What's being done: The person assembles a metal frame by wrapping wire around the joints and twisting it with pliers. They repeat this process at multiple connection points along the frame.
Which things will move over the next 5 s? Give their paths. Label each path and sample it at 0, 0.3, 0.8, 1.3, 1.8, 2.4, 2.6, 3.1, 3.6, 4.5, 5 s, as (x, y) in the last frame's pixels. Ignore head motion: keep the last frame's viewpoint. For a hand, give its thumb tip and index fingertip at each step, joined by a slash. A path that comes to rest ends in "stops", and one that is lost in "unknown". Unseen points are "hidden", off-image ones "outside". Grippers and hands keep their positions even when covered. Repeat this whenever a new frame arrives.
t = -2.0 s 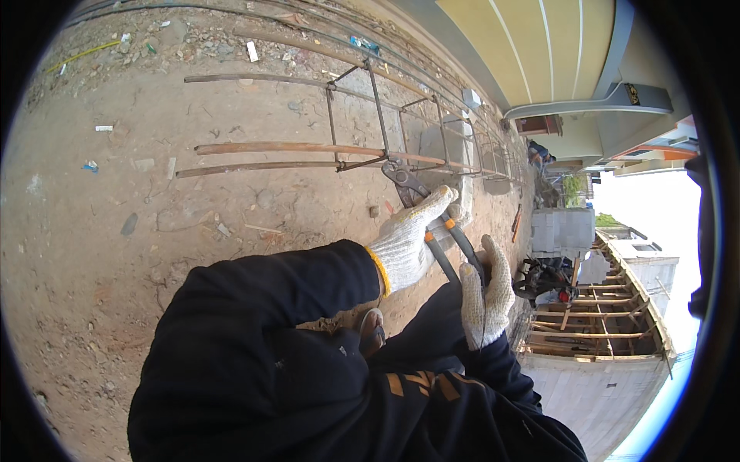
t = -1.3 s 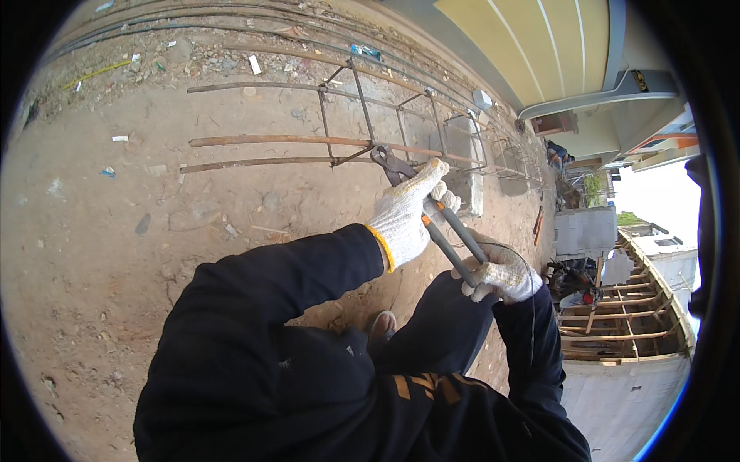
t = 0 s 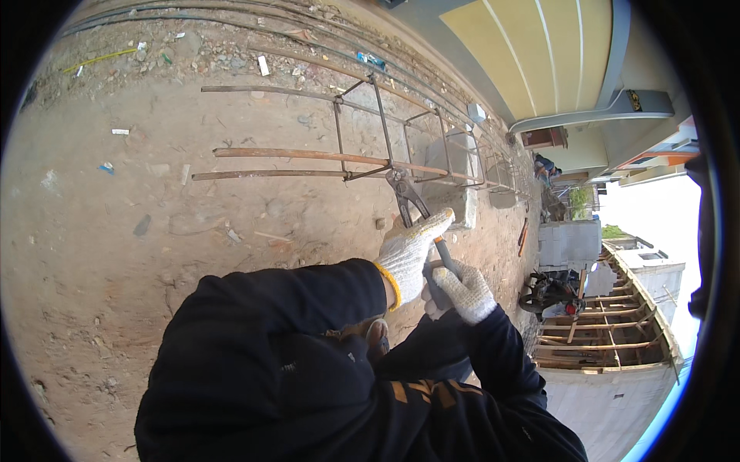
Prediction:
pincer pliers with grey and orange handles: (421, 224) (427, 221) (429, 219) (415, 228) (402, 248) (402, 225) (394, 221) (384, 219) stops
length of thin dark tie wire: hidden hidden hidden hidden hidden (397, 257) (390, 261) (426, 226) (471, 218) (466, 214) (466, 194)
silver square rebar stirrup: (465, 156) (465, 156) (465, 156) (465, 156) (465, 156) (465, 156) (465, 156) (465, 156) (465, 156) (470, 163) (478, 164)
left hand: (447, 218)/(445, 225) (443, 211)/(445, 221) (440, 208)/(446, 217) (433, 197)/(439, 203) (422, 235)/(423, 249) (404, 217)/(403, 215) (391, 209)/(386, 212) (421, 239)/(414, 246) (460, 225)/(456, 220) (460, 223)/(461, 213) (470, 203)/(464, 195)
right hand: (444, 269)/(432, 269) (451, 261)/(450, 253) (445, 278)/(472, 234) (434, 290)/(431, 286) (426, 295)/(434, 272) (421, 266)/(406, 256) (417, 259)/(400, 262) (442, 220)/(427, 216) (485, 207)/(478, 196) (484, 189)/(480, 186) (487, 187)/(482, 183)

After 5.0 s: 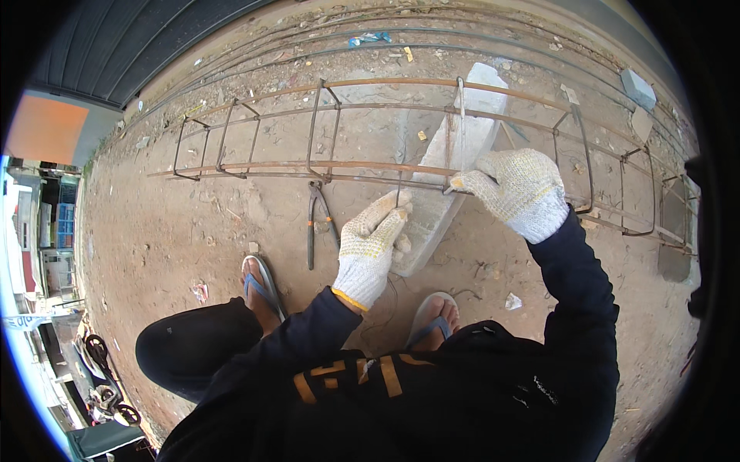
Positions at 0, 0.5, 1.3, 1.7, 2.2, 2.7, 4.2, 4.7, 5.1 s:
length of thin dark tie wire: (398, 199) (425, 215) (441, 242) (441, 255) (441, 259) (444, 254) (426, 259) (450, 170) (450, 168)
silver square rebar stirrup: (457, 133) (454, 135) (458, 131) (456, 126) (461, 112) (459, 152) stops
left hand: (405, 217)/(407, 201) (418, 220)/(431, 205) (471, 190)/(471, 176) (465, 160)/(466, 173) (455, 174)/(451, 182) (446, 202)/(453, 188) (445, 183)/(452, 179) (440, 205)/(443, 181) (431, 207)/(441, 183)
right hand: (457, 183)/(481, 178) (477, 131)/(479, 121) (454, 119)/(468, 114) (456, 114)/(472, 111) (469, 113)/(473, 119) (479, 196)/(475, 176) (466, 190)/(456, 171) (436, 124)/(442, 121) (441, 117)/(448, 117)

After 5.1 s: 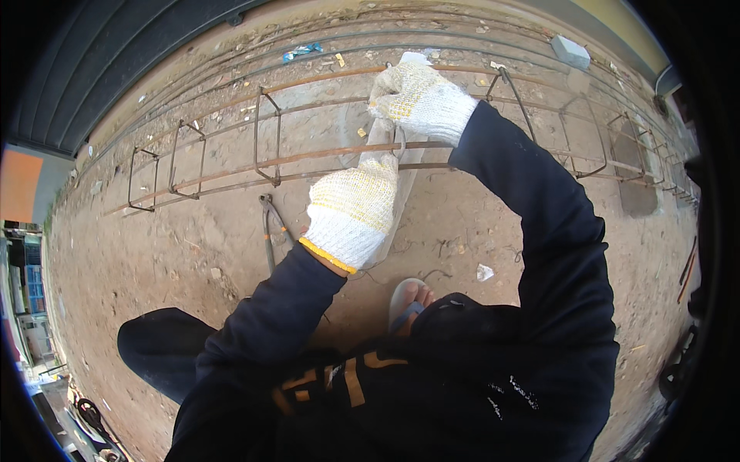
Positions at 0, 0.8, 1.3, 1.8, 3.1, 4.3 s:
length of thin dark tie wire: (391, 148) (369, 233) (391, 228) (402, 160) (410, 152) (404, 155)
left hand: (379, 188)/(385, 163) (388, 154)/(398, 160) (394, 152)/(397, 169) (402, 168)/(408, 165) (397, 163)/(397, 170) (401, 175)/(398, 163)
right hand: (374, 103)/(381, 102) (371, 113)/(373, 119) (397, 127)/(387, 123) (433, 204)/(403, 192) (419, 165)/(429, 145) (416, 158)/(416, 145)

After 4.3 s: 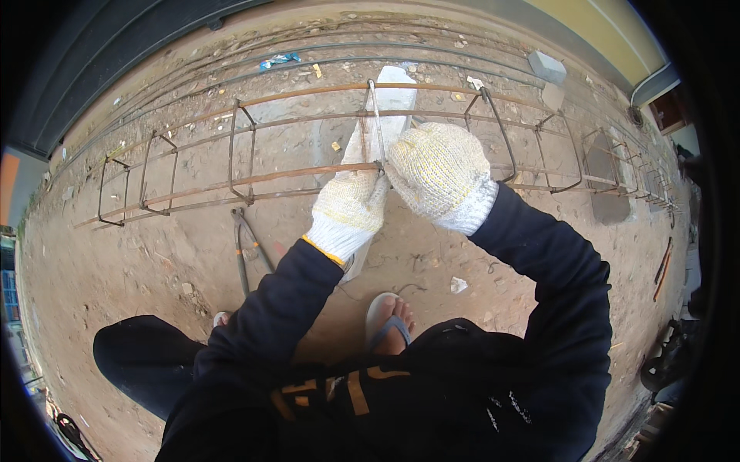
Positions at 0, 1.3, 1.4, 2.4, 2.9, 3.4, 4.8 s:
length of thin dark tie wire: (382, 173) (310, 128) (310, 121) (311, 6) (345, 257) (190, 270) (272, 269)
left hand: (377, 193)/(375, 181) (391, 95)/(373, 119) (401, 99)/(370, 120) (387, 157)/(379, 139) (367, 152)/(364, 147) (408, 115)/(399, 104) (239, 256)/(225, 257)
right hand: (396, 178)/(396, 164) (368, 141)/(361, 113) (361, 142)/(354, 111) (363, 104)/(359, 107) (396, 199)/(374, 190) (335, 195)/(311, 154) (370, 343)/(365, 340)

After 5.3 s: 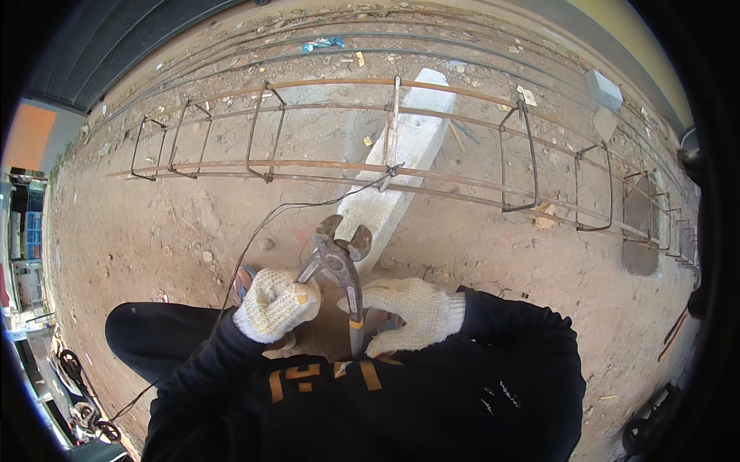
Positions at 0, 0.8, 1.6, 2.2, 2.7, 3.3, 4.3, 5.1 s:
pincer pliers with grey and orange handles: (338, 277) (520, 242) (498, 203) (499, 184) (457, 113) (489, 90) (507, 247) (506, 167)
left hand: (267, 285)/(300, 299) (519, 276)/(541, 284) (495, 222)/(535, 245) (496, 194)/(557, 214) (313, 139)/(342, 150) (446, 193)/(461, 186) (475, 215)/(496, 213) (471, 134)/(491, 135)
right hand: (374, 353)/(352, 306) (515, 230)/(540, 204) (506, 179)/(514, 140) (556, 192)/(508, 116) (494, 77)/(478, 68) (509, 31)/(488, 36) (488, 295)/(514, 279) (625, 171)/(561, 94)

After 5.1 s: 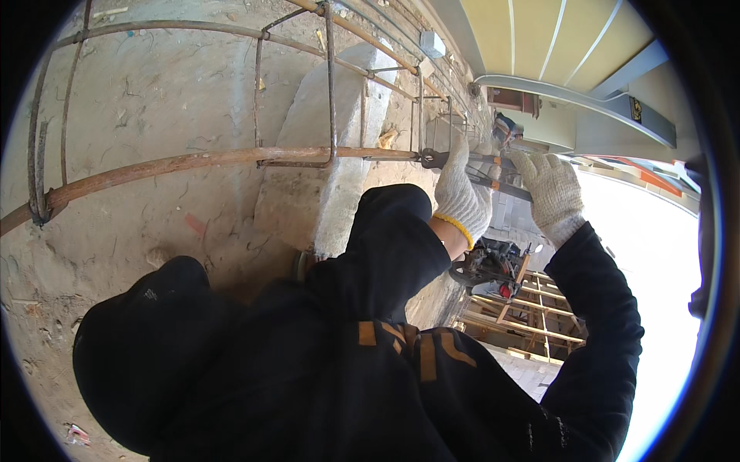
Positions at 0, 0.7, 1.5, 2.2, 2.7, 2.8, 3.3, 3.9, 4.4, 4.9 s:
pincer pliers with grey and orange handles: (483, 171) (464, 219) (474, 203) (468, 235) (372, 211) (351, 216) (329, 217) (332, 229) stops
length of thin dark tie wire: (371, 261) (371, 261) (371, 261) (371, 261) (371, 261) (371, 261) (371, 261) (407, 208) (397, 257) (157, 234)
left hand: (456, 138)/(467, 143) (456, 170)/(471, 155) (439, 152)/(452, 154) (473, 203)/(457, 191) (364, 206)/(363, 195) (347, 201)/(345, 188) (328, 197)/(326, 201) (342, 203)/(322, 186) (429, 213)/(427, 220) (218, 296)/(209, 277)
right hand: (529, 187)/(516, 148) (486, 270)/(478, 273) (494, 258)/(502, 262) (487, 272)/(485, 264) (381, 235)/(385, 216) (363, 232)/(358, 228) (349, 215)/(349, 219) (364, 210)/(363, 213) (377, 286)/(373, 284) (328, 314)/(303, 279)

